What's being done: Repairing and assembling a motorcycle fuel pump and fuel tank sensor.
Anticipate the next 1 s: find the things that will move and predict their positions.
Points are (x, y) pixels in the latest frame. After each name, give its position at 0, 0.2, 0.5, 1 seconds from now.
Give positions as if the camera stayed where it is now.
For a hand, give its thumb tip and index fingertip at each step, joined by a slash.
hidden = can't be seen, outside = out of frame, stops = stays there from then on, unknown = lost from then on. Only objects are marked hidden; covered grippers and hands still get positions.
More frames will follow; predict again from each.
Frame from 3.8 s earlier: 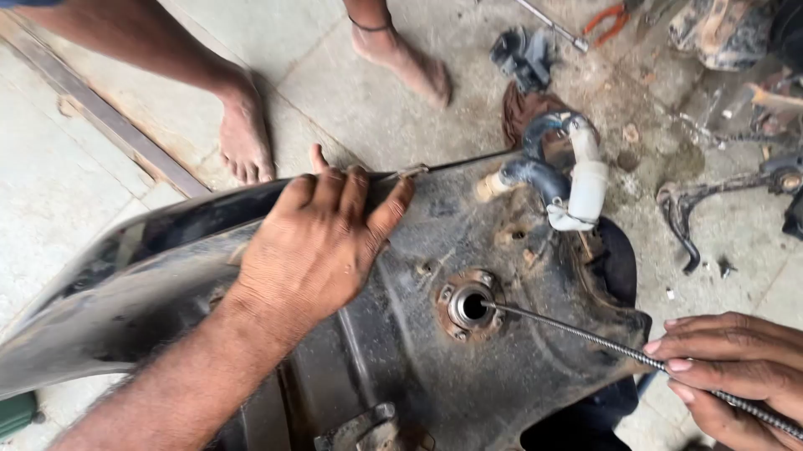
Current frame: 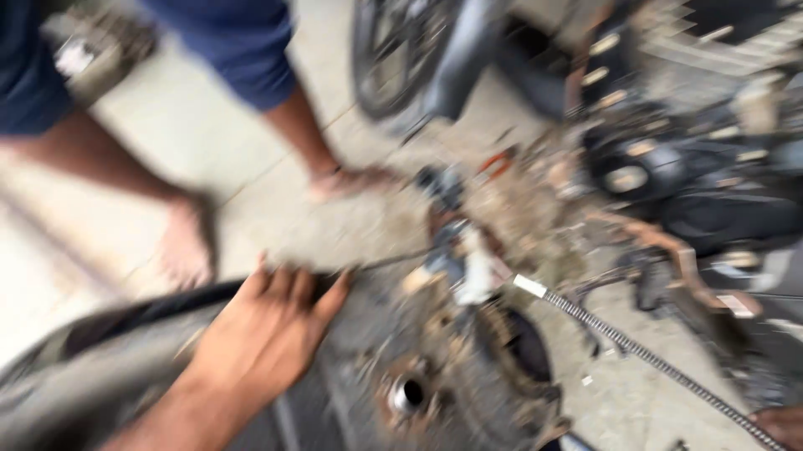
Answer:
black motorcycle fuel tank: (301, 395) (283, 396) (272, 410) (272, 410)
flexible metal pickup tool with red handle: hidden (662, 439) (591, 439) (531, 443)
left hand: (307, 318)/(346, 261) (308, 297)/(338, 251) (307, 310)/(335, 262) (306, 308)/(333, 262)

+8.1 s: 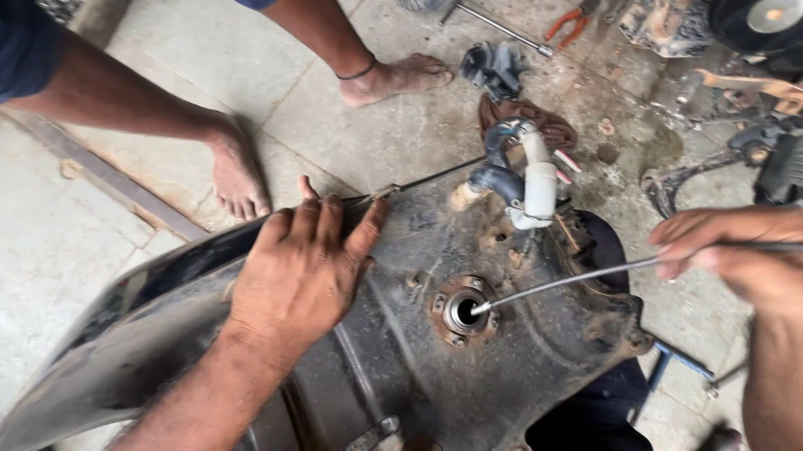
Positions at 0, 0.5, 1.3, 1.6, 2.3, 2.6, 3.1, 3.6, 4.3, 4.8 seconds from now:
black motorcycle fuel tank: (358, 345) (362, 337) (359, 341) (383, 311) (372, 275) (372, 276) (346, 345) (353, 337) (360, 316) (364, 313)
flexible metal pickup tool with red handle: (703, 252) (766, 245) (796, 269) outside (800, 316) (705, 330) stops
left hand: (356, 246)/(380, 191) (358, 246)/(383, 184) (362, 258)/(380, 188) (352, 261)/(362, 194) (323, 250)/(325, 197) (325, 247)/(330, 191) (341, 260)/(360, 197) (356, 261)/(369, 194) (455, 395)/(490, 328) (449, 394)/(467, 321)
right hand: (696, 260)/(673, 262) outside/(779, 257) outside outside (781, 295)/(773, 291) (673, 310)/(638, 320) (706, 281)/(688, 297) (592, 295)/(586, 296) (577, 283)/(567, 290) (582, 174)/(583, 181)

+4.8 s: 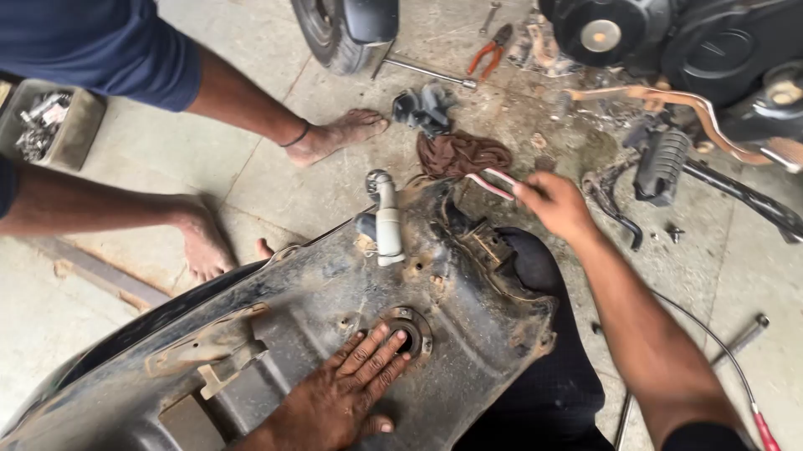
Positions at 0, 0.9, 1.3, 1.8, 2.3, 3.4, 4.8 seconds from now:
black motorcycle fuel tank: (301, 357) (309, 327) (297, 376) (292, 372) (279, 371) (333, 314) (304, 351)
brown cloth rag: (462, 154) (484, 124) (547, 231) (340, 355) (336, 349) (381, 343) (274, 143)
left hand: (395, 425)/(402, 350) (382, 376)/(399, 345) (384, 425)/(405, 354) (344, 420)/(362, 370) (338, 403)/(367, 353) (366, 353)/(355, 333) outside/(173, 419)
right hand: (515, 190)/(520, 195) (505, 136)/(505, 127) (574, 270)/(579, 251) (450, 351)/(418, 338) (436, 360)/(424, 340) (432, 396)/(417, 344) (510, 216)/(509, 189)

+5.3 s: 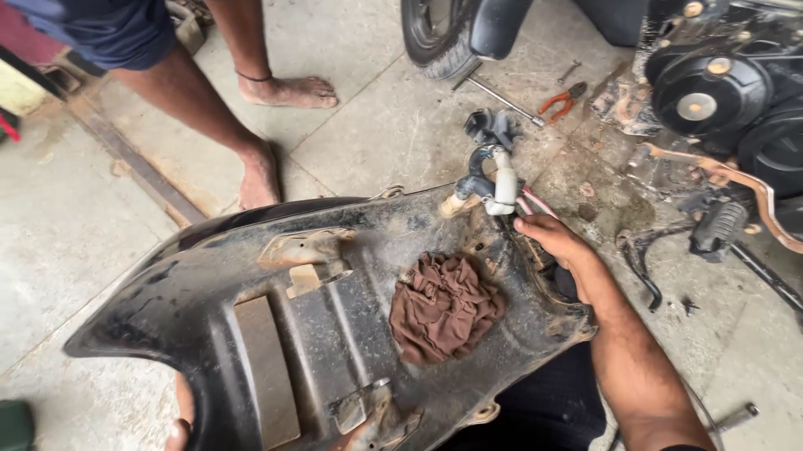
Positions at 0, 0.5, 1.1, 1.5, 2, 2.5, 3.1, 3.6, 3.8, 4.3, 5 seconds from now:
black motorcycle fuel tank: (339, 319) (331, 288) (275, 185) (298, 140) (317, 109) (334, 83) (357, 76) (334, 54) (329, 66) (400, 45) (428, 40)
brown cloth rag: (443, 308) (443, 308) (443, 308) (443, 308) (443, 308) (443, 308) (443, 308) (504, 140) (477, 166) (520, 132) (474, 146)
right hand: (520, 224)/(522, 222) (499, 213)/(501, 215) (430, 174)/(425, 187) (425, 177)/(423, 189) (432, 176)/(427, 188) (433, 171)/(428, 180) (422, 174)/(422, 175) (429, 175)/(421, 167) (416, 193)/(416, 176) (447, 167)/(444, 163) (415, 183)/(422, 161)

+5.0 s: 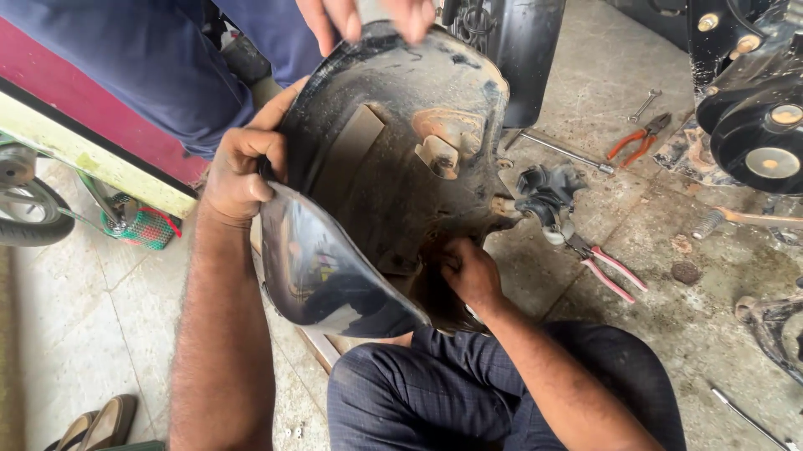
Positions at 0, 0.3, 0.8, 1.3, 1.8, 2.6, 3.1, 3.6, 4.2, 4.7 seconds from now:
black motorcycle fuel tank: (376, 188) (374, 194) (368, 188) (362, 186) (358, 192) (358, 185) (359, 189) (352, 188) (362, 176) (370, 168)
brown cloth rag: (439, 269) (441, 266) (433, 267) (428, 267) (433, 262) (429, 262) (436, 267) (457, 260) stops
left hand: (262, 191)/(275, 180) (254, 183)/(266, 180) (243, 183)/(264, 179) (236, 183)/(260, 181) (232, 186)/(257, 187) (230, 184)/(254, 181) (233, 180)/(246, 184) (219, 173)/(243, 179) (233, 143)/(276, 126) (253, 107)/(280, 92)
right hand: (444, 265)/(451, 243) (440, 260)/(451, 239) (447, 275)/(435, 252) (439, 282)/(433, 249) (436, 282)/(432, 247) (432, 277)/(434, 245) (444, 251)/(456, 223) (610, 184)/(607, 183) (502, 289)/(502, 267) (466, 326)/(488, 314)

